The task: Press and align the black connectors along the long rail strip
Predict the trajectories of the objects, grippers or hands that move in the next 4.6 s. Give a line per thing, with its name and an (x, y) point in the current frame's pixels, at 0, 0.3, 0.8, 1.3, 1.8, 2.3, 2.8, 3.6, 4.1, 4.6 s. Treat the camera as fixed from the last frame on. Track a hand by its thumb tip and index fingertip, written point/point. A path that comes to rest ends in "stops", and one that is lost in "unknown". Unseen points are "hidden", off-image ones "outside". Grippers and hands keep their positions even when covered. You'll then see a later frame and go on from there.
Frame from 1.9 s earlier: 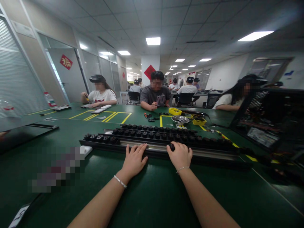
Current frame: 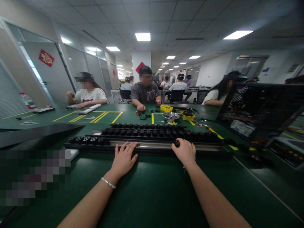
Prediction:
black plastic connector: (177, 144) (178, 144) (180, 143) (182, 144) (183, 143) (185, 144) (188, 144) (192, 144) (194, 143) (197, 144)
left hand: (136, 155)/(137, 143) (135, 154)/(137, 143) (127, 150)/(127, 141) unknown
right hand: (174, 144)/(176, 142) (174, 144)/(176, 142) (177, 144)/(178, 141) (179, 144)/(180, 140) (180, 144)/(181, 140) (183, 144)/(184, 140) (186, 145)/(186, 140) (190, 145)/(192, 139) (192, 145)/(194, 140) (195, 145)/(196, 140)

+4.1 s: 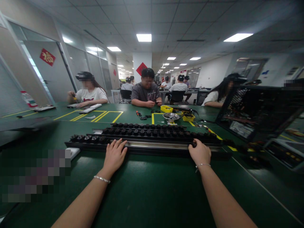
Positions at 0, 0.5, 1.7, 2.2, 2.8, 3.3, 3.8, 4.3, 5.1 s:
black plastic connector: (194, 144) (197, 144) (201, 144) (203, 145) (205, 145) (208, 145) (210, 146) (212, 146) (214, 146)
right hand: (192, 145)/(194, 140) (194, 145)/(196, 141) (197, 145)/(199, 141) (199, 145)/(200, 141) (201, 145)/(203, 141) (204, 145)/(205, 141) (206, 146)/(208, 142) (208, 146)/(210, 142) (209, 146)/(210, 143)

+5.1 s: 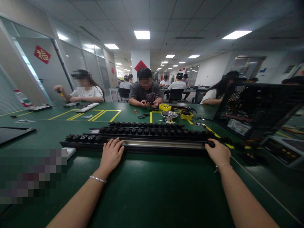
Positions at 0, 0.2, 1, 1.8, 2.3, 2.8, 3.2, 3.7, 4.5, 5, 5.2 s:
black plastic connector: (211, 144) (212, 144) (216, 144) (220, 145) (223, 145) (226, 145) (229, 146) (233, 147) (238, 148) (243, 151) (245, 153)
right hand: (206, 144)/(208, 140) (207, 144)/(208, 141) (210, 144)/(213, 139) (213, 144)/(217, 142) (216, 144)/(221, 143) (218, 144)/(224, 143) (221, 144)/(228, 144) (225, 144)/(230, 145) (228, 145)/(234, 147) unknown

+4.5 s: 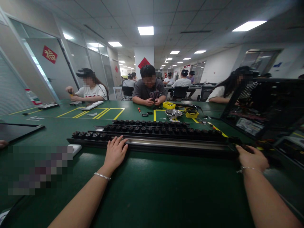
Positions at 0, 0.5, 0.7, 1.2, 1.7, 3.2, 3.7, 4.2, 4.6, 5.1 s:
black plastic connector: (247, 149) (253, 153) (256, 155) (262, 159) (258, 155) hidden hidden hidden hidden hidden

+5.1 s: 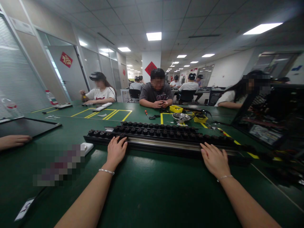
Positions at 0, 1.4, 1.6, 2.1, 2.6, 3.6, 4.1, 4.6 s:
black plastic connector: (123, 136) (124, 137) (125, 137) (127, 137) (128, 138) (130, 138) (132, 138) (133, 138)
left hand: (125, 142)/(125, 137) (127, 143)/(127, 138) (128, 143)/(127, 138) (129, 143)/(129, 138) (130, 144)/(130, 139) (133, 145)/(132, 139) (134, 146)/(133, 139) (135, 146)/(135, 140)

